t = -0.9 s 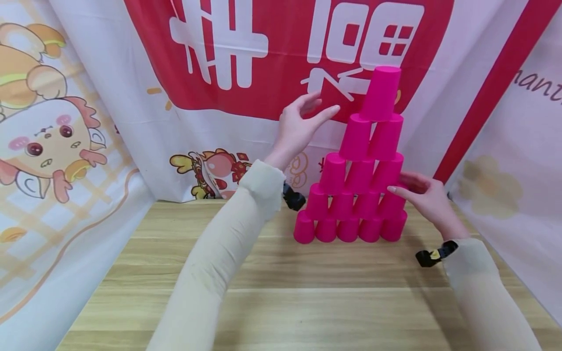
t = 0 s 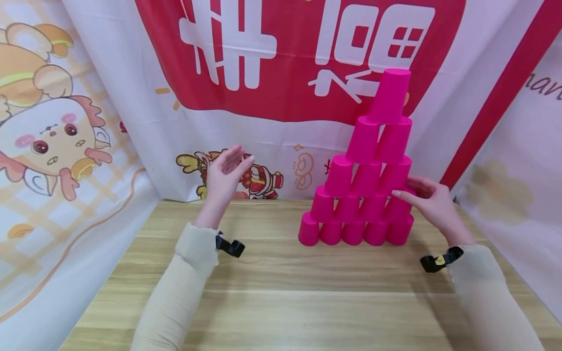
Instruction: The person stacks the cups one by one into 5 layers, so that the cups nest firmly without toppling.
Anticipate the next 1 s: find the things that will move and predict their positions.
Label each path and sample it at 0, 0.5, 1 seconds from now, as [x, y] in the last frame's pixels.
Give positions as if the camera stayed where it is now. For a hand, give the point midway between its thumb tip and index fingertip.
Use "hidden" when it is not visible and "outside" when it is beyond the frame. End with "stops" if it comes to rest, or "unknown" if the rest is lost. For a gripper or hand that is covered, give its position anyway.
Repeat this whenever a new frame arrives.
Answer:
left hand: [242, 151] [230, 195] [211, 214]
right hand: [396, 183] [406, 182] [412, 191]

